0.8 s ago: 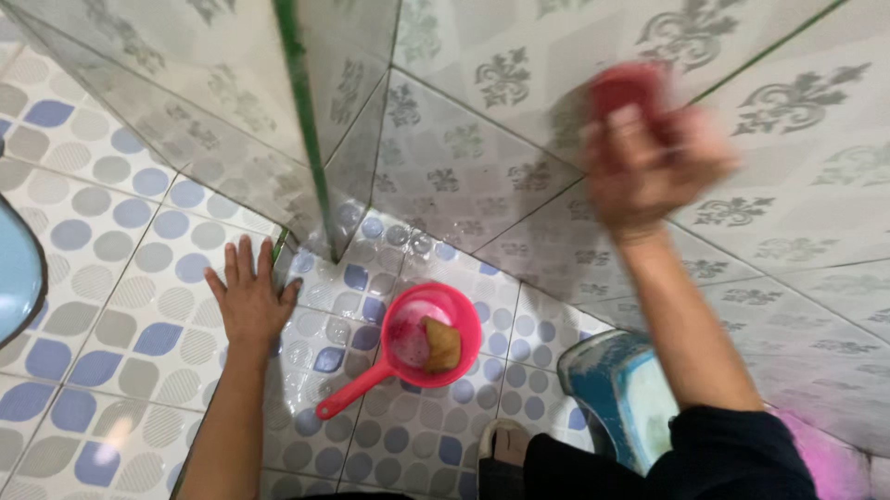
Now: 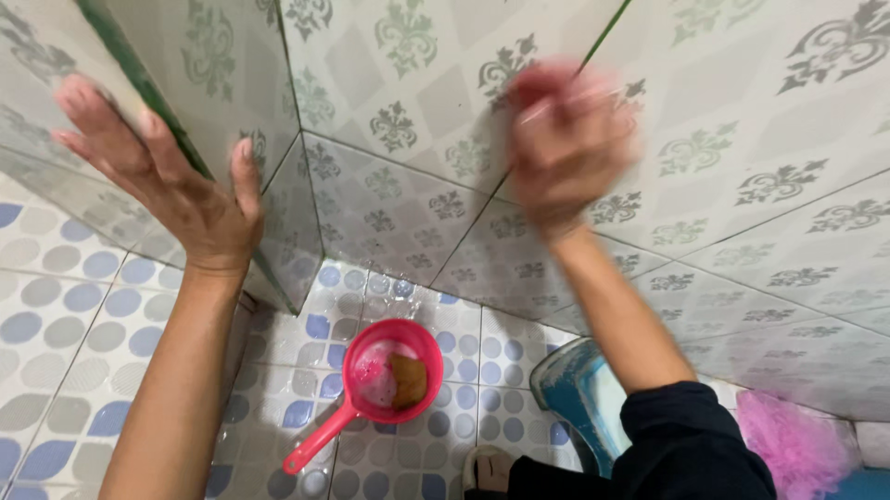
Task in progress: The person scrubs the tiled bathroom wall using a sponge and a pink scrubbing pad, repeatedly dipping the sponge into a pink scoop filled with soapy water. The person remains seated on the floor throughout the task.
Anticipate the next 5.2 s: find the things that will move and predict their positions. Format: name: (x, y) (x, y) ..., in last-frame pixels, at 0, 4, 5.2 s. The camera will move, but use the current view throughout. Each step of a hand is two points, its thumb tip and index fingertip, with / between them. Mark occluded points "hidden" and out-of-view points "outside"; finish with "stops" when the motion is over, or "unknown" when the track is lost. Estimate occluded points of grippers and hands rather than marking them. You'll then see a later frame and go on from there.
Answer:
pink-red scrubbing pad: (542, 94) hidden (314, 162)
left hand: (246, 165)/(148, 126) (214, 203)/(161, 108) (283, 197)/(207, 153)
right hand: (516, 137)/(525, 126) outside (313, 210)/(335, 178)

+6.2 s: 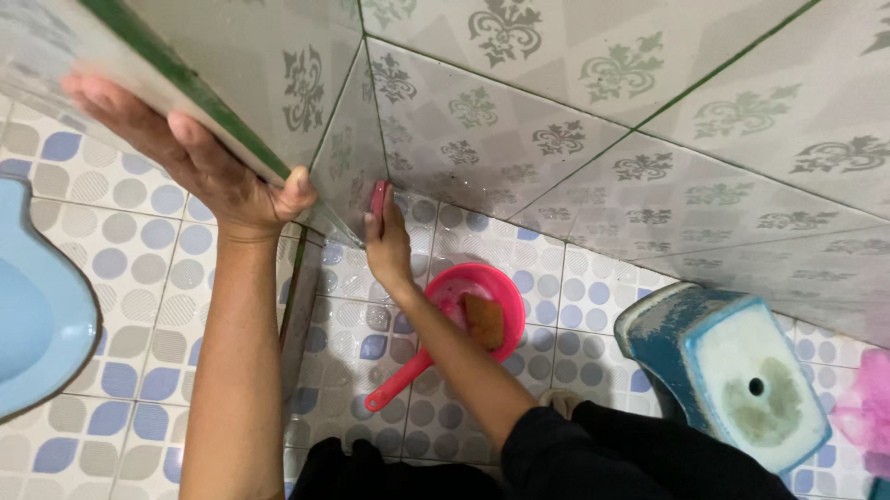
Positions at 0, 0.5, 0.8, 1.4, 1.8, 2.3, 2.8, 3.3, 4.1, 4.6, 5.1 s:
pink-red scrubbing pad: (378, 204) (387, 170) (446, 208) (445, 216) (543, 302) stops
yellow sponge: (483, 321) (483, 321) (483, 321) (483, 321) (463, 323) (439, 302) (443, 246) (446, 198) (784, 154) (861, 130) outside
blue and white plastic stool: (730, 378) (730, 378) (730, 378) (730, 378) (730, 378) (730, 378) (730, 378) (730, 378) (730, 378) (730, 378) outside
left hand: (311, 174)/(184, 133) (289, 142)/(156, 119) (280, 144)/(137, 129) (289, 153)/(162, 129) (294, 157)/(174, 134) (284, 158)/(173, 131) (282, 173)/(163, 145) (289, 173)/(165, 156) (300, 207)/(198, 180) (300, 214)/(273, 177) unknown
right hand: (368, 204)/(389, 171) (410, 199)/(385, 175) (462, 233)/(441, 210) (449, 239)/(428, 214) (458, 328)/(455, 297) (435, 316)/(422, 295) (397, 215)/(382, 200) (441, 223)/(422, 207) (723, 192)/(715, 173) (578, 291)/(557, 274) (720, 450)/(722, 444)

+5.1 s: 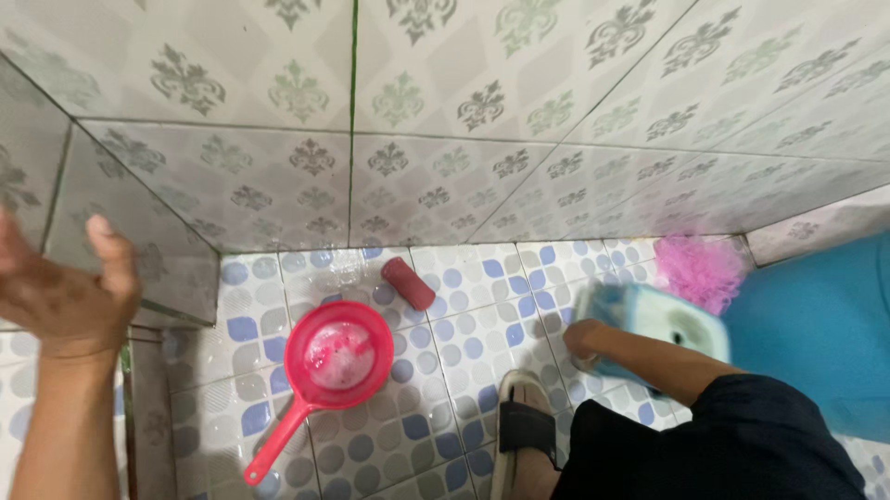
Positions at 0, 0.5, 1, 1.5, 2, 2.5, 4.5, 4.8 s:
yellow sponge: (544, 14) outside outside (347, 141) (790, 12) outside hidden (333, 226)
blue and white plastic stool: (654, 333) (734, 378) stops
right hand: (568, 342)/(570, 338) (541, 8)/outside (531, 22)/outside (380, 162)/(351, 143) (712, 52)/(786, 14) (630, 62)/(678, 13) outside (360, 231)/(328, 225)

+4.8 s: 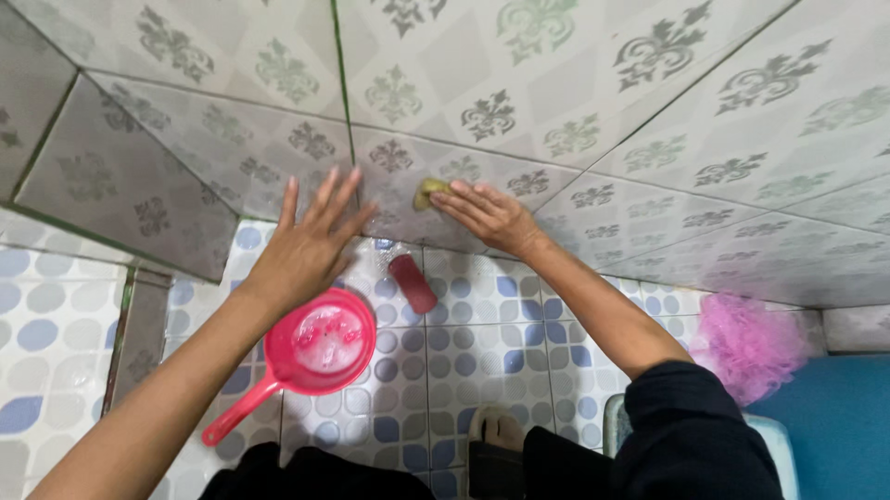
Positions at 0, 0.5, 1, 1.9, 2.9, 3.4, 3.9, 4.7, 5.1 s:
yellow sponge: (432, 193) (344, 265) (353, 252) (363, 236) (472, 233) (337, 218) (346, 228) (449, 246) (512, 252)
pink water scoop: (318, 343) (329, 316) (369, 302) (347, 365) stops
left hand: (348, 263)/(370, 201) (302, 335)/(275, 295) (334, 320)/(314, 272) (310, 339)/(300, 288) (283, 319)/(291, 263) (280, 306)/(297, 256) (284, 307)/(301, 259) (290, 326)/(296, 278) (289, 328)/(292, 279)
right hand: (459, 204)/(433, 189) (385, 289)/(359, 282) (359, 326)/(350, 325) (384, 259)/(379, 244) (463, 243)/(464, 233) (341, 233)/(337, 222) (361, 244)/(344, 224) (470, 259)/(456, 248) (508, 257)/(512, 256)

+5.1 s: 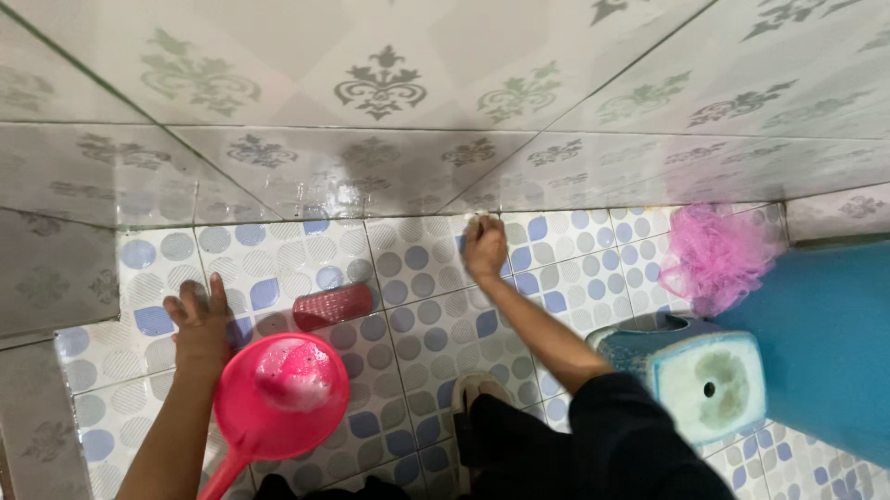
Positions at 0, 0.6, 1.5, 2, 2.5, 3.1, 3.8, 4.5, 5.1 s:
yellow sponge: (477, 219) (423, 240) (429, 243) (419, 234) (518, 226) (516, 228) (547, 236) (489, 232) (448, 217)
left hand: (221, 337)/(213, 279) (216, 338)/(217, 278) (214, 348)/(217, 278) (219, 350)/(215, 277) (217, 327)/(211, 262) (328, 361)/(301, 275) (335, 354)/(295, 274) stops
right hand: (473, 226)/(477, 224) (436, 227)/(435, 225) (440, 229)/(435, 224) (429, 227)/(427, 221) (509, 236)/(507, 225) (534, 229)/(535, 225) (547, 235)/(545, 232) (507, 227)/(508, 226) (444, 231)/(446, 225)

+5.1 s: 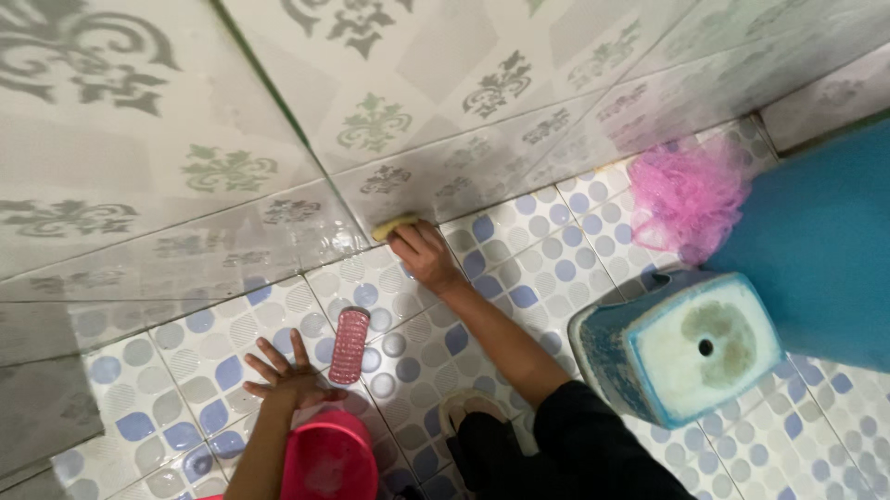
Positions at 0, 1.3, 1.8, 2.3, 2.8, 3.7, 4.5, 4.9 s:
yellow sponge: (395, 226) (661, 78) (571, 116) (641, 8) outside hidden (240, 110) (246, 47)
left hand: (350, 392)/(290, 331) (340, 366)/(301, 311) (326, 258)/(293, 228) (243, 204)/(120, 188) (266, 200)/(140, 199) (288, 235)/(105, 256) (294, 230)/(84, 271) (288, 228)/(75, 273)
right hand: (397, 241)/(395, 235) (632, 104)/(656, 91) (585, 117)/(604, 104) (635, 64)/(677, 10) outside unknown

